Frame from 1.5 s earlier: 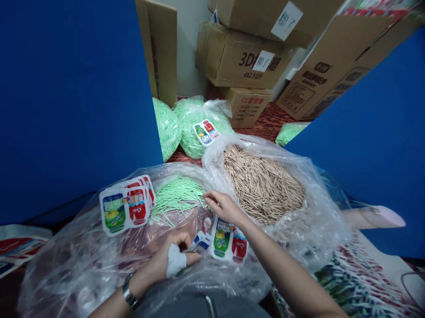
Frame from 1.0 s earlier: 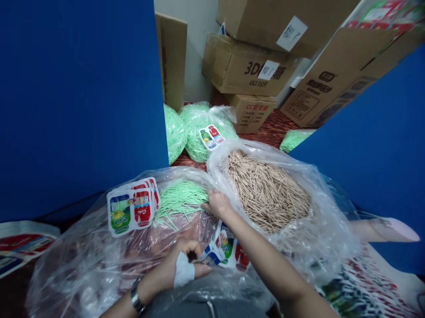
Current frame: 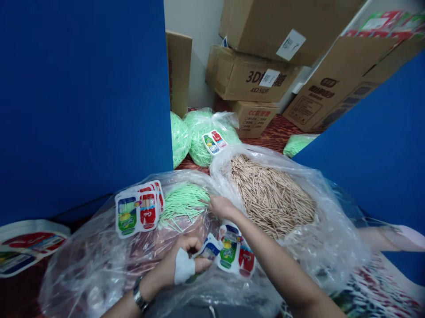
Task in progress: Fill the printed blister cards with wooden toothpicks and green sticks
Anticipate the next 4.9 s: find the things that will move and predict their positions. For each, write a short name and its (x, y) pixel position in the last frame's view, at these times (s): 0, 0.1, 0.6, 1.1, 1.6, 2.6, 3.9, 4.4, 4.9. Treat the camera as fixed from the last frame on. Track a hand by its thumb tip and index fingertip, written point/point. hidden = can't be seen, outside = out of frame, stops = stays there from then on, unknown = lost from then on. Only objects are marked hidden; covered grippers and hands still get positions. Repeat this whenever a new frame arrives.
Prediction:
printed blister card: (209, 250) (199, 252) (194, 232) (201, 250) (198, 237) (193, 232) (198, 217) (168, 230) (134, 215)
bunch of green sticks: hidden hidden (212, 226) (206, 200) (213, 194) (209, 187) (188, 217) (156, 229) (123, 210)
left hand: (210, 262)/(196, 261) (206, 256)/(198, 256) (203, 233)/(206, 231) (198, 256)/(193, 263) (195, 243)/(187, 252) (191, 238)/(185, 246) (185, 227)/(189, 221) (164, 232)/(163, 226) (131, 212)/(118, 207)
right hand: (210, 203)/(209, 204) (210, 202)/(210, 208) (206, 219)/(203, 224) (209, 201)/(209, 200) (211, 195)/(207, 198) (204, 185)/(201, 187) (211, 200)/(208, 202) (215, 212)/(211, 205) (242, 237)/(248, 232)

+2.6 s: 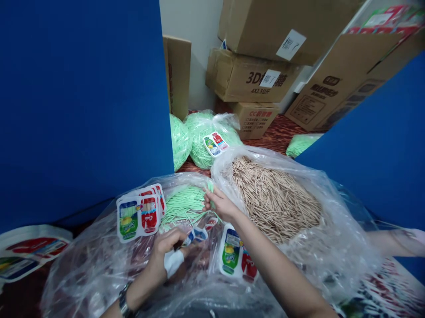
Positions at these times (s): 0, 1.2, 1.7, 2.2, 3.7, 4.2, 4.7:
printed blister card: (195, 237) (199, 222) (169, 235) (136, 219) (141, 216) stops
printed blister card: (239, 254) (239, 254) (239, 254) (239, 254) (235, 239) (225, 233) (219, 233)
bunch of green sticks: (210, 190) (189, 221) (157, 234) (125, 214) hidden hidden hidden
left hand: (192, 243)/(186, 251) (186, 232)/(190, 226) (165, 237)/(164, 231) (133, 216)/(120, 211) (241, 250)/(238, 246) (238, 249)/(230, 240) (226, 242)/(220, 237)
right hand: (205, 189)/(202, 191) (212, 204)/(209, 206) (216, 217)/(212, 209) (245, 242)/(252, 237) (238, 232)/(237, 236) (251, 177)/(253, 177) (246, 173)/(247, 171)

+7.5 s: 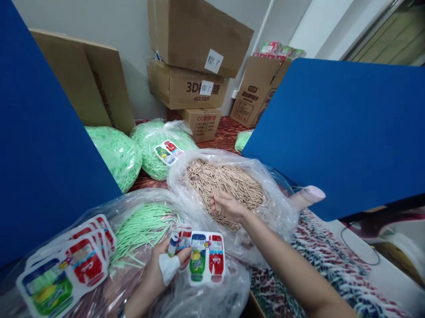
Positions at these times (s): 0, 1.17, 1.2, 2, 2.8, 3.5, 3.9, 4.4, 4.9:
printed blister card: (180, 242) (177, 246) (177, 246) (163, 243) (150, 263) (160, 264) (163, 267) (180, 277) (182, 282)
bunch of wooden toothpicks: (216, 201) (201, 205) (200, 205) hidden hidden hidden (170, 250) hidden hidden
left hand: (190, 248)/(187, 246) (183, 245)/(179, 252) (183, 245)/(179, 252) (172, 245)/(169, 245) (160, 260)/(160, 253) (159, 268)/(161, 272) (169, 289)/(164, 294) (186, 294)/(190, 280) (188, 299)/(192, 286)
right hand: (213, 195)/(210, 197) (195, 206)/(189, 207) (194, 207)/(189, 208) (184, 216)/(176, 203) (179, 223)/(181, 194) (165, 273)/(158, 250) (166, 233)/(161, 234) (181, 227)/(182, 222) (170, 224)/(170, 222)

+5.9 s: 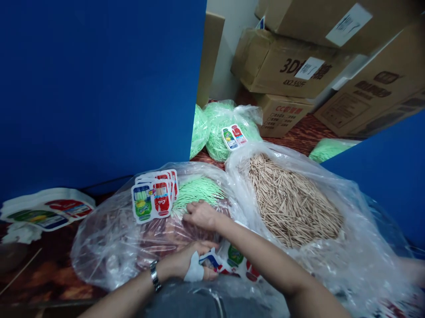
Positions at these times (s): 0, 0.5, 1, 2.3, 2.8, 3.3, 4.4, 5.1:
printed blister card: (212, 262) (211, 263) (211, 261) (224, 256) (219, 242) (210, 212) (216, 202) (210, 206)
bunch of green sticks: hidden hidden hidden (215, 183) (221, 179) (257, 174) (207, 204) (198, 204)
left hand: (216, 281)/(216, 275) (214, 283)/(216, 274) (216, 282)/(218, 274) (216, 256)/(206, 264) (222, 249)/(214, 250) (205, 217)/(198, 222) (210, 210)/(207, 208) (204, 213)/(199, 201)
right hand: (191, 220)/(189, 218) (202, 205)/(208, 196) (207, 198)/(205, 196) (210, 185)/(210, 192) (217, 184)/(219, 190) (250, 179)/(241, 177) (231, 184)/(227, 187) (229, 197)/(224, 199)

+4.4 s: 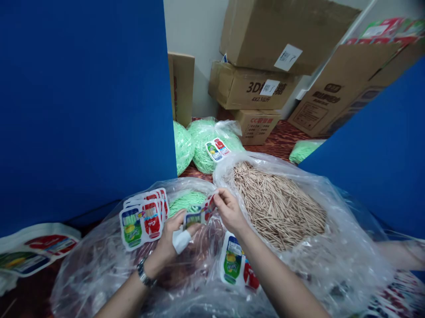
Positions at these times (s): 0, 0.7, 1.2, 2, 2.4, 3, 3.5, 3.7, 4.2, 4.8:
printed blister card: (200, 215) (194, 219) (181, 239) (140, 225) stops
printed blister card: (240, 264) (240, 264) (240, 264) (240, 264) (245, 255) (227, 247) (218, 240) (219, 240) (218, 244) (227, 227)
bunch of green sticks: (193, 218) (185, 219) (168, 238) hidden hidden hidden hidden hidden hidden hidden
left hand: (197, 224)/(195, 222) (192, 228)/(187, 217) (178, 237)/(176, 230) (149, 214)/(131, 200) (225, 248)/(224, 232) (238, 255)/(236, 253) (232, 248)/(228, 241) (233, 249)/(231, 242) (234, 250)/(231, 245) (245, 231)/(244, 226)
right hand: (213, 196)/(211, 199) (212, 209)/(210, 211) (215, 228)/(211, 224) (250, 246)/(254, 242) (258, 234)/(258, 240) (243, 231)/(242, 234) (263, 220)/(262, 211) (267, 217)/(265, 214) (265, 213)/(263, 212) (278, 213)/(275, 220)

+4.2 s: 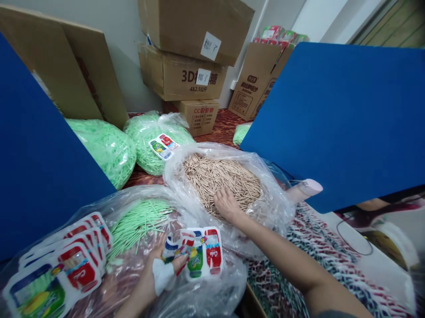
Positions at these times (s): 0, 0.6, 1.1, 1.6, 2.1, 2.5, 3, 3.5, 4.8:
printed blister card: (177, 250) (179, 231) (202, 208) (183, 224) (176, 225) (177, 231) (162, 267) (181, 271) (179, 269)
bunch of wooden toothpicks: hidden (227, 197) (221, 219) (217, 188) (197, 200) hidden hidden hidden hidden
left hand: (188, 254)/(187, 248) (191, 232)/(193, 225) (212, 209)/(213, 202) (193, 233)/(189, 230) (185, 235)/(181, 238) (174, 244)/(174, 246) (160, 277)/(153, 290) (162, 306)/(143, 316) (158, 306)/(142, 316)
right hand: (217, 200)/(216, 199) (225, 197)/(225, 203) (215, 217)/(211, 217) (215, 188)/(209, 187) (191, 206)/(184, 203) (169, 245)/(172, 218) (150, 274)/(158, 266) (156, 210)/(153, 208) (156, 221)/(156, 219)

